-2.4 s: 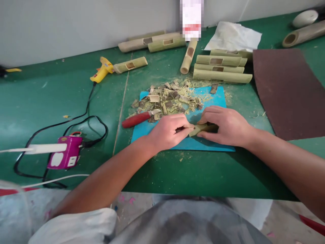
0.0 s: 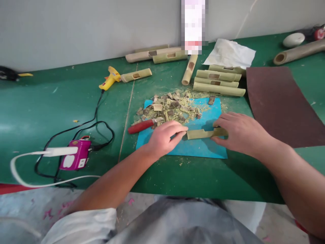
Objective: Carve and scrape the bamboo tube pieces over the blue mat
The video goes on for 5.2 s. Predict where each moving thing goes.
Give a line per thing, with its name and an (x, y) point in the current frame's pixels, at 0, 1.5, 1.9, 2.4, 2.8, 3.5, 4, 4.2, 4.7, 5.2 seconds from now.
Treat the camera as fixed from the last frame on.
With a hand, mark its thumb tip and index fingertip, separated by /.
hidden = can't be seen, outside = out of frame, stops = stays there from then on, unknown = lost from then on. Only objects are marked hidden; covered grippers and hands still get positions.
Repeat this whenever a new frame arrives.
green bamboo tube with notch: (206, 134) (197, 134) (196, 136) (194, 134) (192, 135) stops
small dark scraping tool: (179, 134) (168, 127) (172, 131) (171, 131) (171, 133) (175, 133) (176, 134) (175, 134) hidden hidden
left hand: (185, 132)/(188, 131) (176, 125)/(175, 125) (180, 128)/(178, 128) (178, 127)/(176, 126) (179, 127)/(178, 128) (182, 133)/(182, 129) (181, 131)/(184, 127) (181, 131)/(183, 127) (185, 134)/(188, 131) (184, 133)/(186, 130)
right hand: (213, 136)/(215, 131) (202, 141)/(205, 132) (202, 143)/(208, 139) (200, 143)/(206, 138) (196, 142)/(202, 140) (194, 143)/(198, 140) (194, 141)/(199, 139) (194, 142)/(198, 139) (195, 142)/(199, 143) (194, 142)/(199, 143)

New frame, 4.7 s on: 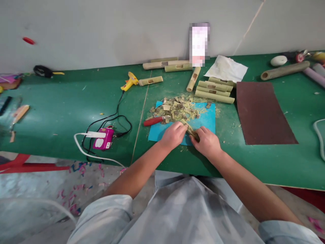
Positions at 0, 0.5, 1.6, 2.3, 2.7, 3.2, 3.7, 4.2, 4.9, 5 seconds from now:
green bamboo tube with notch: (191, 131) (192, 132) (191, 129) (200, 139) (202, 143) (195, 132) (197, 132) (195, 131) stops
small dark scraping tool: hidden hidden (174, 125) (176, 143) (178, 141) (176, 127) (175, 131) (178, 126) (181, 130) (179, 130)
blue mat: (183, 123) (183, 123) (183, 123) (189, 129) (192, 132) stops
left hand: (186, 129)/(189, 127) (185, 129)/(187, 127) (179, 123)/(180, 121) (181, 141)/(183, 139) (183, 139)/(186, 138) (182, 125)/(183, 123) (181, 129)/(182, 127) (185, 124)/(187, 123) (188, 128)/(190, 125) (187, 127)/(189, 125)
right hand: (193, 136)/(196, 137) (193, 136)/(197, 138) (192, 137)/(194, 132) (204, 148)/(203, 142) (205, 151)/(204, 145) (202, 138)/(201, 136) (209, 137)/(202, 129) (196, 135)/(193, 128) (191, 134)/(190, 129) (191, 134)/(190, 129)

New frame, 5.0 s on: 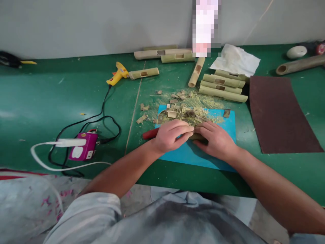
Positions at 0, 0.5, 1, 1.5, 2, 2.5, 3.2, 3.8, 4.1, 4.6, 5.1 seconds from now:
small dark scraping tool: (181, 136) (182, 133) (181, 133) (180, 131) (180, 132) (176, 136) (179, 142) (188, 140) stops
left hand: (192, 133)/(194, 130) (190, 131)/(193, 129) (190, 131)/(190, 133) (189, 130)/(191, 131) (189, 132)/(190, 132) (188, 135)/(187, 135) (187, 142)/(190, 141) (189, 144)/(188, 145) stops
right hand: (194, 140)/(193, 134) (196, 140)/(193, 134) (196, 140)/(195, 135) (195, 139)/(196, 135) (196, 140)/(195, 135) (197, 142)/(195, 138) (197, 144)/(195, 140) (197, 143)/(197, 140) stops

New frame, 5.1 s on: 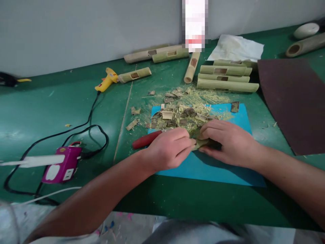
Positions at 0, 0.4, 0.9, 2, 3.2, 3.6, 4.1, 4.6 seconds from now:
green bamboo tube with notch: (208, 142) (207, 144) (208, 143) (206, 143) (218, 145) (218, 150) (213, 150) (232, 135)
small dark scraping tool: (190, 145) (189, 146) (190, 145) (192, 146) (192, 151) (196, 157) (196, 156) (192, 149)
left hand: (190, 147)/(187, 153) (190, 149)/(184, 156) (190, 150)/(185, 156) (191, 149)/(191, 150) (193, 159)/(195, 152) (195, 168)/(199, 163) (194, 167)/(200, 164) (188, 156)/(193, 155)
right hand: (201, 149)/(203, 146) (202, 149)/(202, 145) (201, 149)/(202, 145) (202, 149)/(203, 145) (230, 117)/(233, 121) (234, 137)/(227, 135) (211, 160)/(205, 151) (226, 140)/(223, 127)

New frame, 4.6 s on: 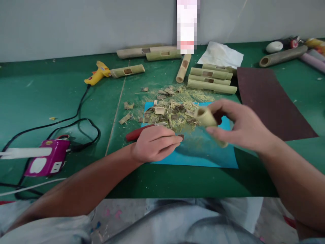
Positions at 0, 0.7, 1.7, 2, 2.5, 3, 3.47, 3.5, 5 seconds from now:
green bamboo tube with notch: (212, 125) (200, 118) (193, 130) stops
small dark scraping tool: (180, 138) (171, 127) (167, 121) (172, 121) (174, 124) (174, 125) (174, 127) (174, 127) (172, 125)
left hand: (177, 143)/(181, 142) (181, 138)/(180, 122) (172, 121)/(172, 121) (177, 122)/(179, 116) (178, 120)/(179, 120) (180, 123)/(180, 120) (179, 125)/(182, 120) (179, 125)/(182, 120) (177, 121)/(180, 118)
right hand: (207, 129)/(205, 119) (210, 104)/(208, 105) (198, 138)/(195, 129) (194, 142)/(197, 136) (195, 141)/(202, 141) stops

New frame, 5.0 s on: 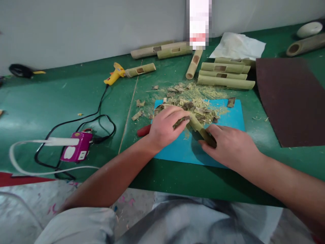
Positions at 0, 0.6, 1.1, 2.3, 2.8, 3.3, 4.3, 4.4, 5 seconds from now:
small dark scraping tool: (181, 122) (182, 123) (196, 126) (196, 125) (194, 122) (188, 115) (192, 121) (187, 115) (194, 123)
left hand: (186, 119)/(189, 115) (189, 121)/(191, 117) (194, 129)/(194, 127) (192, 127)/(192, 127) (190, 128)/(193, 124) (189, 126)/(190, 126) (191, 129)/(192, 127) (189, 125)/(190, 124) (191, 130)/(193, 127)

